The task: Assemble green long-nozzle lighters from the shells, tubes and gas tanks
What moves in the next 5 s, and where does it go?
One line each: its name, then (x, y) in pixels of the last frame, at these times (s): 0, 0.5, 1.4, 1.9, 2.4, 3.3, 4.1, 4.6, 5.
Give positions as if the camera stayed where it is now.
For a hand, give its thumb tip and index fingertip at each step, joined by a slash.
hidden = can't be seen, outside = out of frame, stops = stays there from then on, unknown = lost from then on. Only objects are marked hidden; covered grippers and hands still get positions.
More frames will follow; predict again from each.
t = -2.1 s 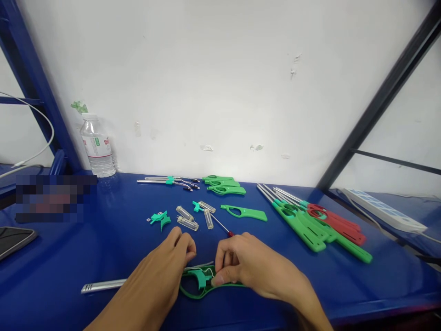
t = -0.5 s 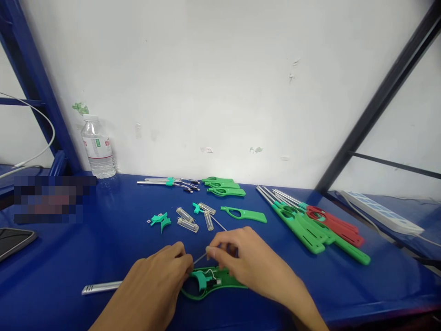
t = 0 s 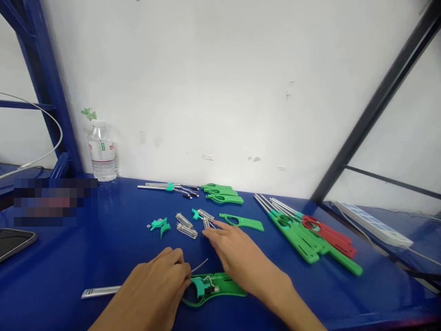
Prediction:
clear gas tank: (207, 225) (215, 241) (216, 238) (210, 245) (208, 250) (216, 246) (222, 247) (220, 247) (218, 251)
small metal valve clip: (149, 225) (150, 225) hidden hidden (192, 251) (203, 248) hidden hidden hidden
left hand: (179, 272)/(185, 291) (139, 225)/(150, 224) (143, 232)/(140, 243) (182, 240)/(184, 249) (192, 241)/(186, 256) (197, 237)/(188, 250) (196, 263)/(207, 245) unknown
right hand: (216, 242)/(202, 238) (215, 247)/(211, 252) (216, 241)/(206, 238) (206, 250)/(201, 239) (204, 254)/(192, 247) (213, 249)/(201, 232) (217, 246)/(210, 242) (219, 244)/(211, 242) (217, 250)/(208, 247)

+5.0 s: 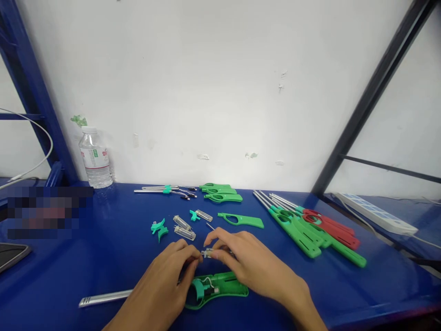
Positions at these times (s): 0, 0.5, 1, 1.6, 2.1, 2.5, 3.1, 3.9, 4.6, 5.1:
left hand: (197, 255)/(204, 267) (197, 253)/(204, 260) (200, 253)/(210, 261) (201, 256)/(209, 262) (201, 255)/(209, 262) (200, 256)/(209, 263) (201, 254)/(209, 262) (201, 256)/(206, 265) (200, 257)/(205, 266) (198, 255)/(203, 263)
right hand: (214, 252)/(205, 249) (214, 256)/(207, 249) (214, 249)/(213, 253) (217, 257)/(215, 256) (216, 257)/(215, 256) (216, 257)/(214, 257) (216, 261)/(211, 257) (213, 258)/(213, 258) (213, 265)/(210, 261) (214, 259)/(213, 257)

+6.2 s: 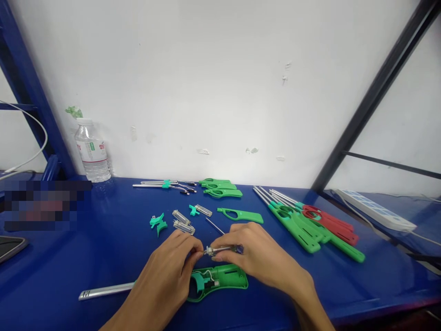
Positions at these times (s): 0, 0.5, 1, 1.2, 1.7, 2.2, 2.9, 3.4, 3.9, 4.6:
clear gas tank: (220, 249) (221, 251) (224, 253) (222, 260) (224, 266) (222, 272) (225, 271) (225, 273) stops
left hand: (197, 247)/(203, 261) (197, 248)/(202, 262) (185, 259)/(195, 262) (172, 269)/(181, 271) (177, 286)/(191, 285) (174, 276)/(186, 292) (168, 280)/(191, 292) (170, 284)/(190, 294) (175, 283)/(195, 290) unknown
right hand: (212, 257)/(208, 252) (211, 259)/(207, 253) (216, 260)/(213, 258) (217, 268)/(215, 265) (217, 275)/(218, 274) (218, 279)/(219, 279) (219, 279)/(222, 279) (218, 280)/(217, 283) (218, 282)/(216, 283) (220, 285)/(217, 287)

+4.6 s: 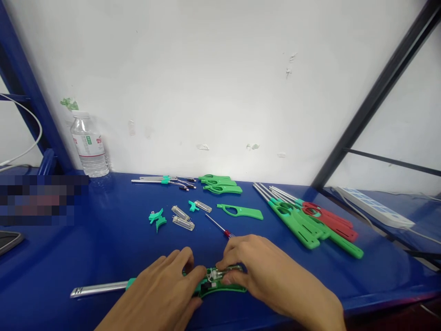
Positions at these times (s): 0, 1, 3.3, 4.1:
green lighter body with long metal nozzle: (202, 285) (202, 284) (189, 282) (188, 285)
green cover shell half: (241, 211) (241, 211) (210, 273) (209, 280)
right hand: (219, 280)/(216, 282) (220, 259)/(220, 262) (211, 291)/(211, 273) (215, 305)/(211, 282)

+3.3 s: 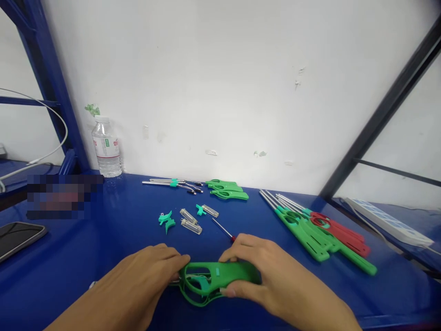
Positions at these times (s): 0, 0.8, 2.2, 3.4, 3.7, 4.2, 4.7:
green lighter body with long metal nozzle: (197, 284) (196, 288) (204, 277) (220, 256) (220, 258) (224, 263) (235, 268)
green cover shell half: (220, 276) (218, 283) (224, 278) (242, 252) (243, 253) (247, 256) (261, 259)
left hand: (160, 269)/(187, 267) (165, 275)/(182, 284) (171, 264)/(194, 267) (194, 246)/(208, 235) (191, 245)/(211, 242) (192, 249)/(214, 250) (206, 267)/(211, 266)
right hand: (220, 294)/(220, 276) (223, 310)/(219, 286) (231, 296)/(230, 281) (236, 256)/(223, 253) (236, 257)/(227, 266) (235, 262)/(231, 279) (254, 267)/(244, 257)

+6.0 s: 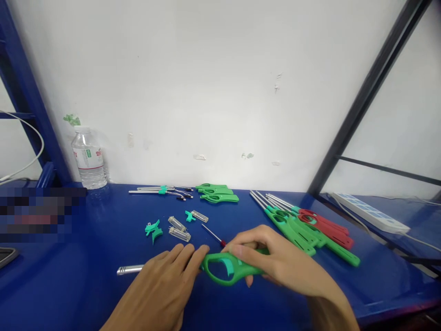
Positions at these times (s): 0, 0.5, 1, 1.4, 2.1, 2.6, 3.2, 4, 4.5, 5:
green lighter body with long metal nozzle: (217, 267) (193, 269) (186, 271) (185, 277) (185, 278) (184, 288) (177, 289) (176, 275) stops
green cover shell half: (239, 267) (216, 262) (200, 269) (197, 274) (196, 275) (195, 288) (191, 289) (187, 273) stops
red-handled screwdriver: (220, 242) (220, 242) (220, 244) (218, 240) (212, 237) (217, 248) (208, 240) hidden hidden (207, 237)
clear gas tank: (180, 234) (180, 234) (180, 234) (180, 234) (180, 234) (180, 234) (173, 236) (171, 242) stops
left hand: (181, 273)/(207, 255) (175, 273)/(199, 259) (184, 273)/(192, 277) (181, 282)/(191, 279) (179, 283)/(189, 279) (181, 278)/(188, 279) (179, 253)/(189, 243) (160, 275)/(186, 264) (168, 284)/(183, 273) (169, 281)/(184, 269)
right hand: (223, 252)/(221, 264) (217, 283)/(208, 263) (221, 235)/(226, 250) (224, 242)/(225, 243) (219, 238)/(219, 239) (224, 247)/(223, 250) (212, 241)/(214, 236) (190, 230)/(195, 232) (189, 236)/(192, 239) (194, 228)/(187, 224)

